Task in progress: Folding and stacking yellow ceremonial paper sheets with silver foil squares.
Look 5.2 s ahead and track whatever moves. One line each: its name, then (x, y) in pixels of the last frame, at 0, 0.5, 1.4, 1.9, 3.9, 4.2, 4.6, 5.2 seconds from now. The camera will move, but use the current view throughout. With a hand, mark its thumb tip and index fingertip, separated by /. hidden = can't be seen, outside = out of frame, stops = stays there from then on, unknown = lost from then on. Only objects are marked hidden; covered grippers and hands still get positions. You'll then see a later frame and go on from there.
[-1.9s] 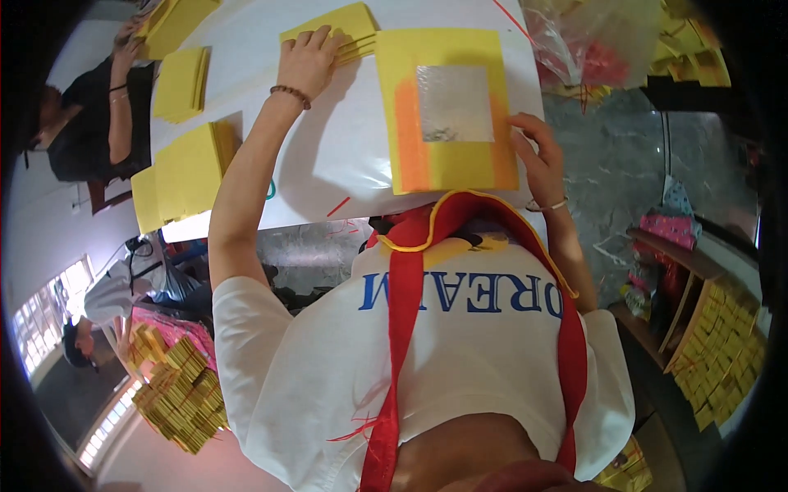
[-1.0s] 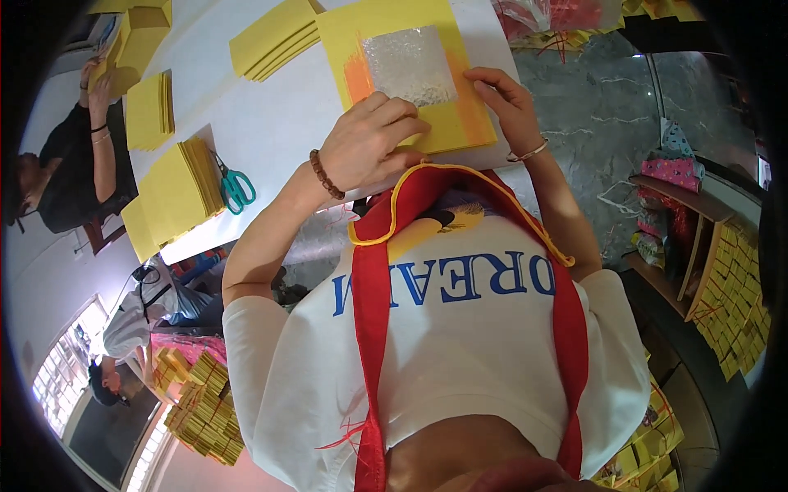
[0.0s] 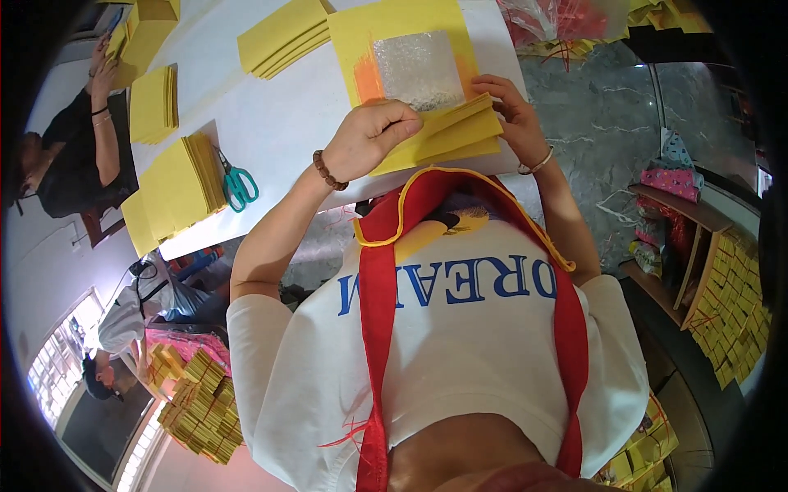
bundle of yellow foil paper sheets: (415, 76) (415, 74) (415, 73) (416, 76) (416, 85) (415, 84) (414, 84) outside
left hand: (414, 124)/(410, 129) (428, 148)/(453, 124) (413, 150)/(456, 130) (373, 117)/(388, 83) (437, 113)/(436, 69) (433, 119)/(432, 75) (424, 132)/(434, 92) (273, 31)/outside
right hand: (479, 119)/(473, 87) (480, 106)/(473, 92) (474, 114)/(471, 91) (479, 109)/(476, 90) (468, 97)/(466, 69) (456, 160)/(446, 113) (454, 158)/(442, 118) (512, 101)/(500, 89)

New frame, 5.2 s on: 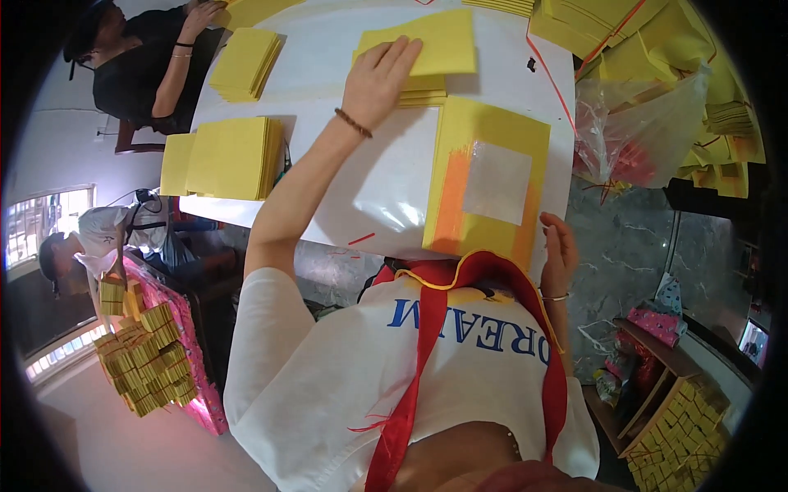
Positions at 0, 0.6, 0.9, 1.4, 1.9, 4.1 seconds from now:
bundle of yellow foil paper sheets: (419, 46) (399, 75) stops
bundle of yellow foil paper sheets: (491, 181) (491, 181) (491, 181) (491, 181) (492, 182) (491, 202)
left hand: (400, 77)/(419, 49) (397, 102)/(408, 77) (398, 103)/(407, 74) (435, 163)/(464, 138) (471, 245)/(479, 236) (430, 211)/(462, 195)
right hand: (552, 229)/(547, 215) (536, 229)/(535, 219) (537, 226)/(538, 214) (531, 219)/(534, 205) (532, 220)/(528, 210) (526, 233)/(531, 218)

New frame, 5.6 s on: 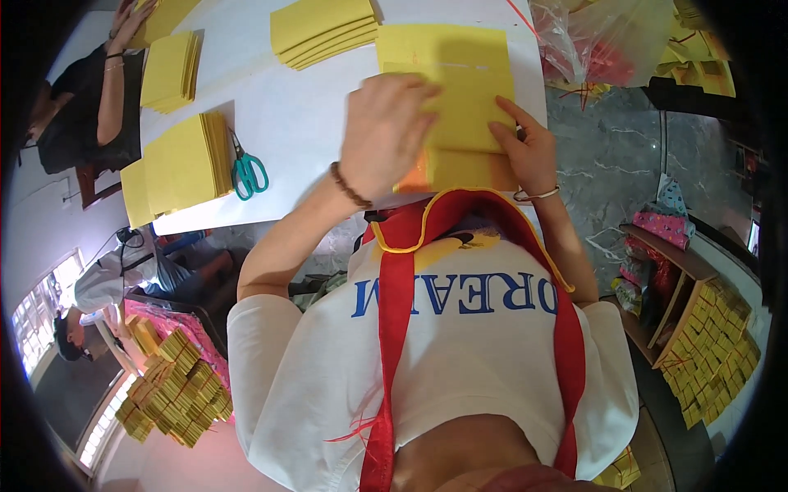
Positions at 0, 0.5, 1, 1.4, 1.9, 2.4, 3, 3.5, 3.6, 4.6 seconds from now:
bundle of yellow foil paper sheets: (453, 111) (452, 110) (449, 110) (416, 51) (326, 21) (325, 19) stops
left hand: (435, 121)/(431, 85) (464, 147)/(467, 97) (443, 154)/(459, 116) (394, 88)/(410, 46) (327, 46)/(333, 19) (332, 48)/(329, 10) (432, 176)/(463, 150) (442, 156)/(441, 150) (439, 152)/(438, 149) (436, 149)/(434, 155)
right hand: (493, 126)/(499, 100) (464, 153)/(473, 108) (465, 160)/(471, 112) (555, 108)/(549, 88) (532, 123)/(524, 108) (522, 127)/(518, 110) (510, 123)/(505, 108) (512, 123)/(506, 110) (512, 122)/(506, 109) (529, 118)/(508, 109)

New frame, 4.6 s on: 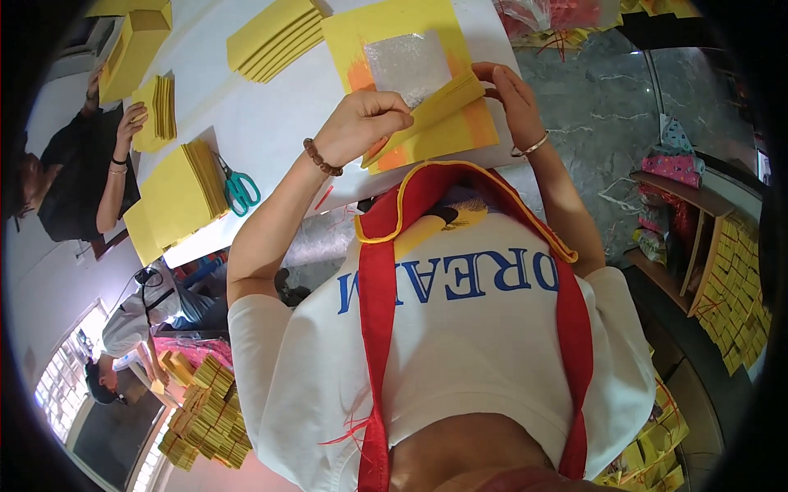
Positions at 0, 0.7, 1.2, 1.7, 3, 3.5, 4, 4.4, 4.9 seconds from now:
bundle of yellow foil paper sheets: (409, 74) (407, 73) (419, 112) (403, 79) (402, 88) outside (275, 27) (276, 27) (267, 23)
left hand: (405, 122)/(405, 129) (354, 120)/(380, 90) (373, 138)/(376, 127) (369, 101)/(373, 96) (422, 125)/(430, 85) (267, 30)/outside (292, 48)/(291, 21) (300, 57)/(291, 22) (289, 49)/(281, 10)
right hand: (495, 71)/(473, 68) (475, 101)/(470, 84) (472, 130)/(465, 113) (454, 84)/(457, 57) (448, 136)/(437, 90) (541, 68)/(530, 57) (508, 82)/(499, 74) (492, 78)/(468, 75) (486, 86)/(468, 84)

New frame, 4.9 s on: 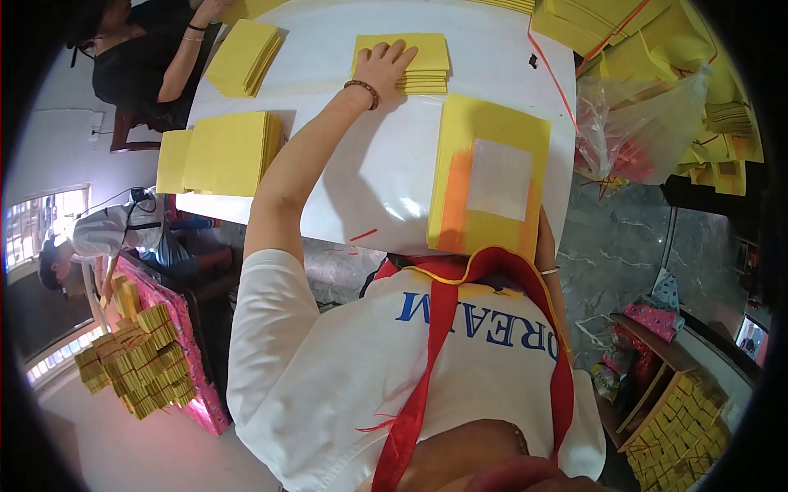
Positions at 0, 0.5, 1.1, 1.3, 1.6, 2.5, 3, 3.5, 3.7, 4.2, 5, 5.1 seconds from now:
stack of yellow paper with silver foil: (490, 178) (490, 178) (503, 164) stops
left hand: (399, 86)/(414, 49) (408, 125)/(406, 104) (444, 144)/(450, 129) (439, 136)/(450, 121) (443, 94)/(456, 84) (446, 75)/(454, 69) (445, 66)/(465, 75) (461, 198)/(468, 170) (469, 233)/(484, 214) (472, 225)/(492, 214) (477, 231)/(495, 207) (482, 229)/(494, 208)
right hand: (538, 207)/(524, 197) (539, 203)/(521, 194) (544, 184)/(532, 173) (551, 181)/(533, 170) (575, 129)/(557, 116) (575, 127)/(549, 112) (566, 146)/(549, 125) (576, 211)/(560, 178) (561, 208)/(535, 190) (565, 207)/(539, 181) (558, 206)/(533, 180) (561, 208)/(535, 188)

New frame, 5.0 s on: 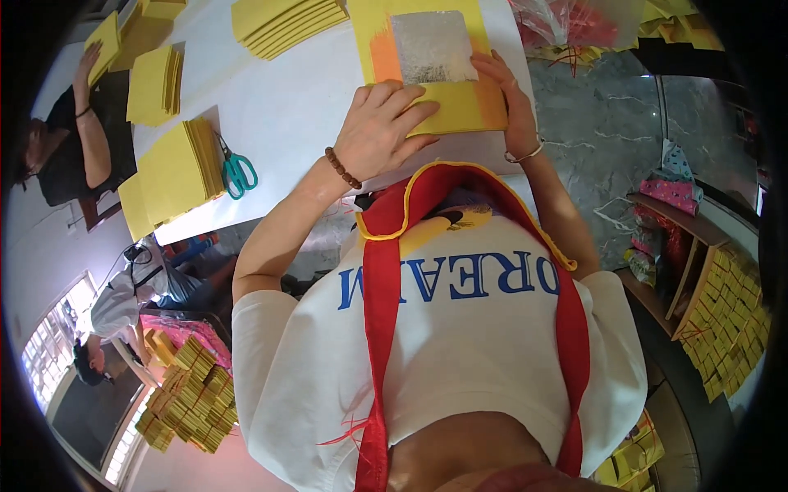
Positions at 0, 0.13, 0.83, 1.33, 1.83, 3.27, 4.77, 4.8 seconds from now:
left hand: (428, 138)/(435, 105) (430, 133)/(434, 106) (423, 105)/(419, 104) (423, 98)/(419, 103) (424, 123)/(428, 105) (389, 77)/(384, 75) (447, 99)/(452, 60) (443, 98)/(444, 55)
right hand: (512, 80)/(473, 63) (517, 82)/(480, 72) (518, 82)/(480, 86) (519, 80)/(483, 71) (486, 102)/(482, 78) (484, 77)/(486, 51) (460, 98)/(459, 62) (458, 101)/(454, 65)

